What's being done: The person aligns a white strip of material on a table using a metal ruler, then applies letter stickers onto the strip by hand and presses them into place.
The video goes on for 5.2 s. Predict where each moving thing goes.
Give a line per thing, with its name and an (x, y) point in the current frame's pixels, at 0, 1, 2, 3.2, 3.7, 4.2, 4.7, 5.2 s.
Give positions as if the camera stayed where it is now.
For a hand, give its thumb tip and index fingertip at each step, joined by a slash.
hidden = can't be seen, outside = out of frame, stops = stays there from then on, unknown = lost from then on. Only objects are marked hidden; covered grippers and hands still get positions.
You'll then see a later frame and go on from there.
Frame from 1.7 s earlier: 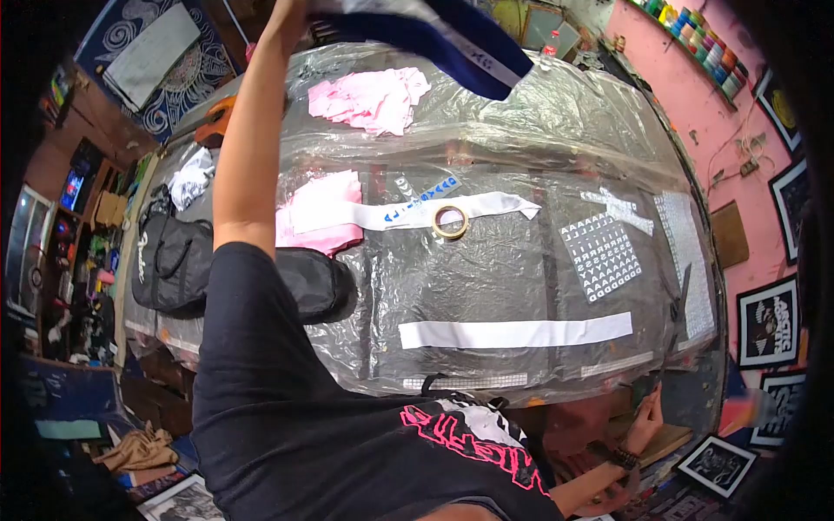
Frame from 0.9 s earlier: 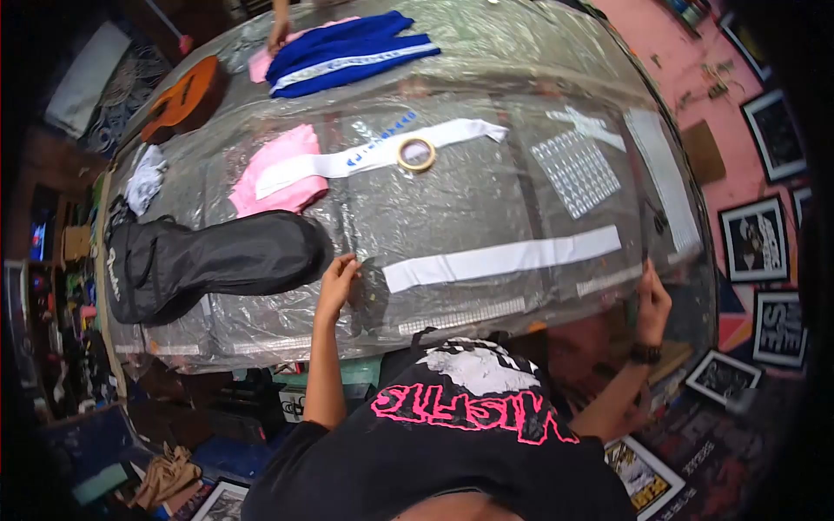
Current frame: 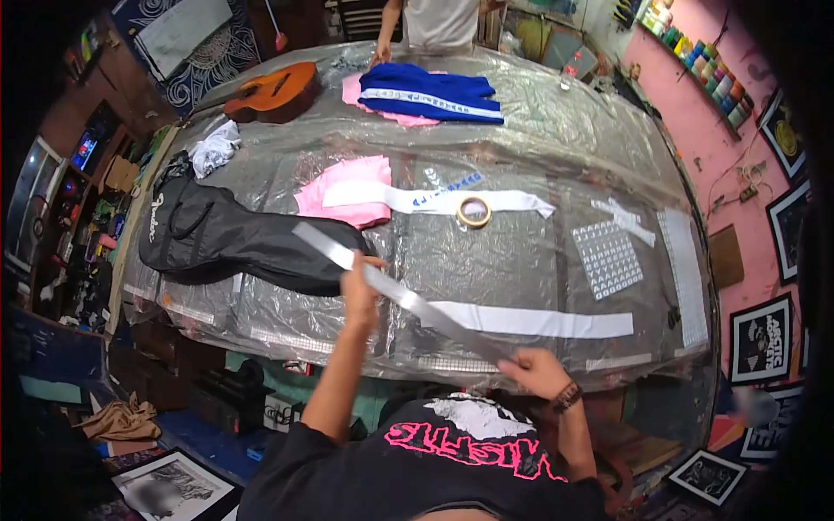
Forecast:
long metal ruler: (409, 301) (359, 305) (327, 281) (301, 241) stops
plain white fabric strip: (528, 322) (528, 322) (528, 322) (528, 322) (549, 323) (528, 324) stops
left hand: (355, 253)/(379, 267) (223, 253)/(238, 257) (278, 275)/(280, 263) (408, 319)/(407, 312) (438, 315)/(434, 309) (419, 311)/(411, 302) (421, 311)/(412, 302) (414, 310)/(405, 302)
right hand: (501, 366)/(520, 375) (507, 379)/(519, 348) (477, 360)/(492, 359) (527, 354)/(536, 349) (616, 338)/(620, 338) (621, 325)/(630, 327) (634, 320)/(637, 320) (623, 322)/(626, 321)

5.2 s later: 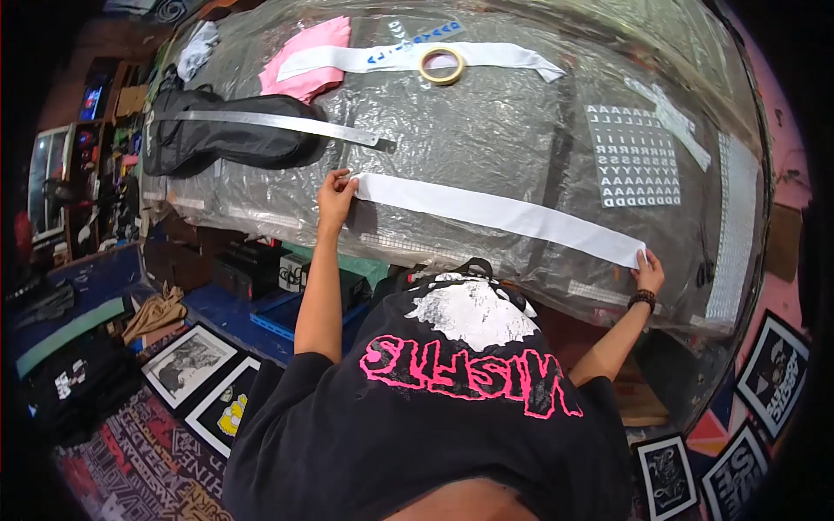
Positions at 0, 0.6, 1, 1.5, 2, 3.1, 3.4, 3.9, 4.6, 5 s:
long metal ruler: (261, 120) (261, 120) (261, 120) (261, 120) (261, 120) (240, 109) (249, 128) (224, 128) (418, 230) (477, 225)
plain white fabric strip: (507, 215) (510, 216) (510, 217) (510, 218) (508, 216) (465, 207) stops
left hand: (356, 182)/(350, 172) (356, 179)/(351, 171) (355, 181)/(350, 173) (362, 189)/(353, 178) (368, 199)/(363, 189) (309, 114)/(323, 116) (341, 166)/(353, 174) (252, 187)/(278, 178) (321, 189)/(317, 172) (349, 201)/(343, 190)
right hand: (639, 250)/(645, 249) (640, 261)/(647, 257) (643, 261)/(650, 258) (639, 248)/(648, 245) (646, 260)/(660, 257) (524, 223)/(534, 206) (293, 162)/(294, 134) (274, 195)/(285, 174) (598, 331)/(618, 339) (609, 279)/(629, 288)

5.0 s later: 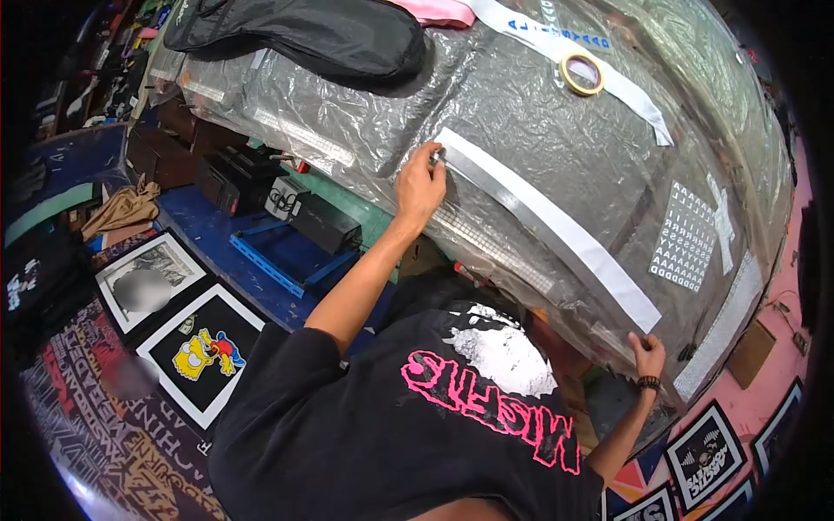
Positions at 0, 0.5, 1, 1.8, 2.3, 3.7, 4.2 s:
long metal ruler: (563, 250) (568, 248) (564, 244) (581, 265) (617, 216) (620, 225) (631, 249)
plain white fabric strip: (558, 219) (558, 219) (558, 219) (558, 219) (575, 245) (579, 245) (582, 250)
left hand: (441, 165)/(437, 148) (437, 164)/(433, 148) (440, 161)/(427, 149) (439, 160)/(426, 150) (455, 154)/(444, 150) (459, 156)/(450, 151) (448, 145)/(439, 142)
right hand: (633, 335)/(643, 348) (631, 319)/(645, 335) (629, 315)/(644, 332) (637, 315)/(640, 327) (674, 333)/(670, 339) (657, 347)/(652, 352) (652, 348)/(648, 352)

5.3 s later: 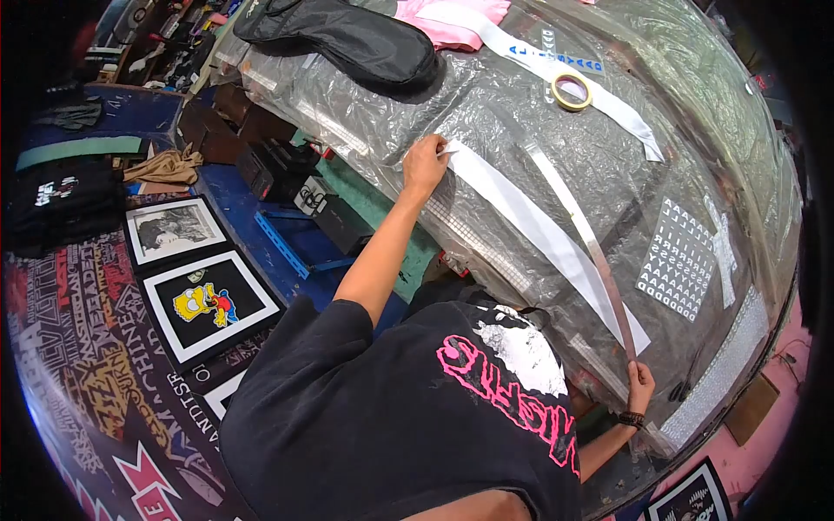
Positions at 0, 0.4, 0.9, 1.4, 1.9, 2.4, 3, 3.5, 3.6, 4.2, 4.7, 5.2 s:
long metal ruler: (589, 240) (586, 243) (593, 247) (589, 250) (560, 270) (563, 269) (561, 265) (558, 265) (558, 263) (560, 262) (557, 257) (590, 214)
left hand: (447, 153)/(443, 146) (451, 150)/(446, 145) (443, 154)/(443, 144) (460, 168)/(457, 140) (433, 169)/(429, 156) (447, 181)/(443, 161) stops
right hand: (633, 363)/(631, 365) (632, 362)/(629, 367) (632, 365)/(629, 369) (633, 362)/(631, 366) (617, 352)/(623, 362) (621, 342)/(625, 352) (619, 342)/(621, 350) (616, 339)/(626, 350) (615, 337)/(627, 347) (615, 335)/(628, 347) (617, 334)/(627, 346) (662, 374)/(658, 381)

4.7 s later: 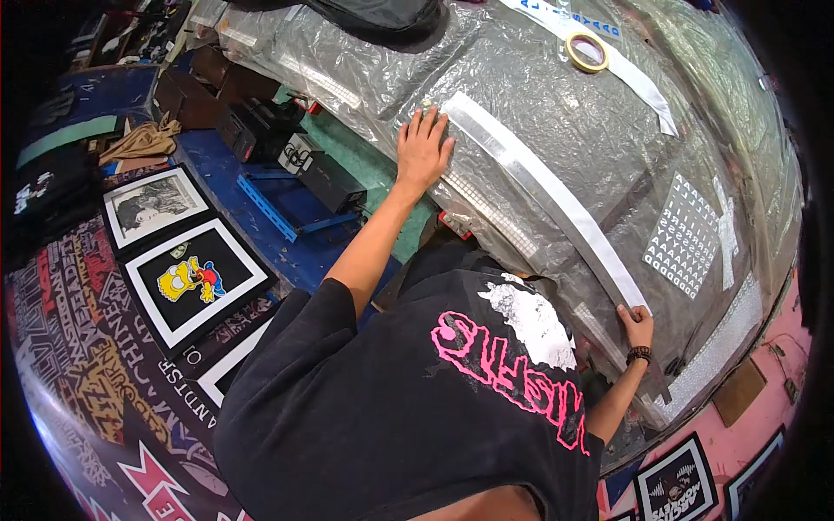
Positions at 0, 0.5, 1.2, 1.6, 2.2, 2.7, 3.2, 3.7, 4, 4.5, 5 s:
long metal ruler: (568, 224) (604, 184) (636, 305) (611, 312) (630, 385) (666, 359) (663, 351) (660, 350) (661, 352) (662, 356) (664, 359)
left hand: (451, 140)/(444, 115) (452, 142)/(442, 113) (469, 151)/(471, 114) (472, 143)/(481, 120) (551, 255)/(536, 236) (587, 247)/(565, 228) (588, 236)/(566, 215) (584, 237)/(561, 215) (587, 238)/(564, 216) (593, 244)/(571, 221) (601, 254)/(579, 232)
right hand: (622, 306)/(631, 319) (665, 352)/(660, 358) (605, 438)/(592, 442) (594, 448)/(584, 453) (627, 374)/(632, 381) (654, 350)/(659, 358) (651, 340)/(653, 347) (651, 341)/(653, 348) (652, 343)/(654, 350) (651, 347)/(655, 353) (652, 350)/(655, 359)

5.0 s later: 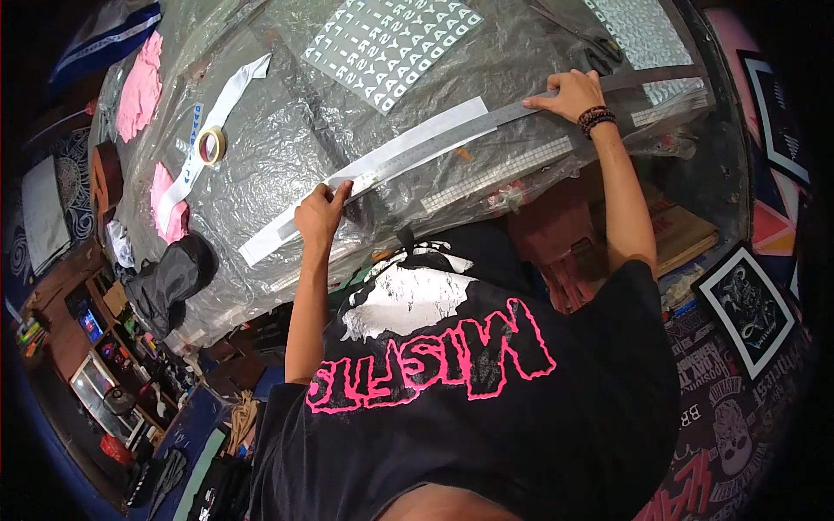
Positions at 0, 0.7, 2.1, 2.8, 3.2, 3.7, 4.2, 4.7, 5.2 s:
long metal ruler: (489, 121) (493, 118) (505, 130) (499, 153) (479, 157) stops
plain white fabric strip: (356, 171) (356, 171) (356, 171) (356, 171) (341, 179) stops
left hand: (350, 183)/(329, 201) (352, 186)/(330, 198) (468, 116)/(453, 122) (467, 115)/(451, 122) (466, 116)/(450, 122) (465, 115)/(449, 123) (464, 117)/(454, 123) (463, 103)/(454, 119) (460, 109)/(442, 112)
right hand: (528, 107)/(557, 97) (527, 106)/(555, 97) (533, 112)/(563, 106) (532, 134)/(552, 118) (484, 113)/(495, 113) (479, 115)/(485, 114) (479, 127)/(482, 109) (472, 134)/(474, 118) (480, 129)/(483, 124)

